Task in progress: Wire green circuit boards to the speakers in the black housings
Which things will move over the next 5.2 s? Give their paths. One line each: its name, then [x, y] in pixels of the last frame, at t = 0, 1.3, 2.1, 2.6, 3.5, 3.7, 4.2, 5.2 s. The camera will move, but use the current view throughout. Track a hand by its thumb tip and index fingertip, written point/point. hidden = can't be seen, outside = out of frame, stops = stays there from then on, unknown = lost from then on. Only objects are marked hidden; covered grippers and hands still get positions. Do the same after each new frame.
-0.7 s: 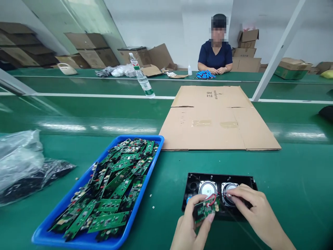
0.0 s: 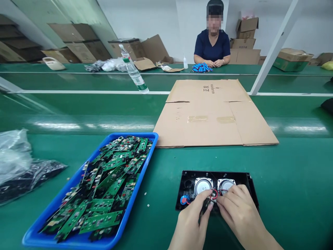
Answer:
red and black speaker wire with white plug: hidden hidden hidden [229, 200] [223, 199] [224, 194] [213, 197] [215, 198]
left hand: [209, 203]/[214, 193] [204, 210]/[217, 200] [206, 205]/[215, 196] [207, 203]/[210, 195] [213, 211]/[214, 204] [210, 205]/[211, 198] [206, 202]/[211, 191] [203, 206]/[214, 195]
right hand: [220, 198]/[218, 208] [220, 197]/[212, 194] [218, 199]/[212, 191] [238, 197]/[236, 185] [222, 192]/[220, 193] [224, 187]/[223, 187] [217, 200]/[210, 203] [217, 199]/[213, 199]

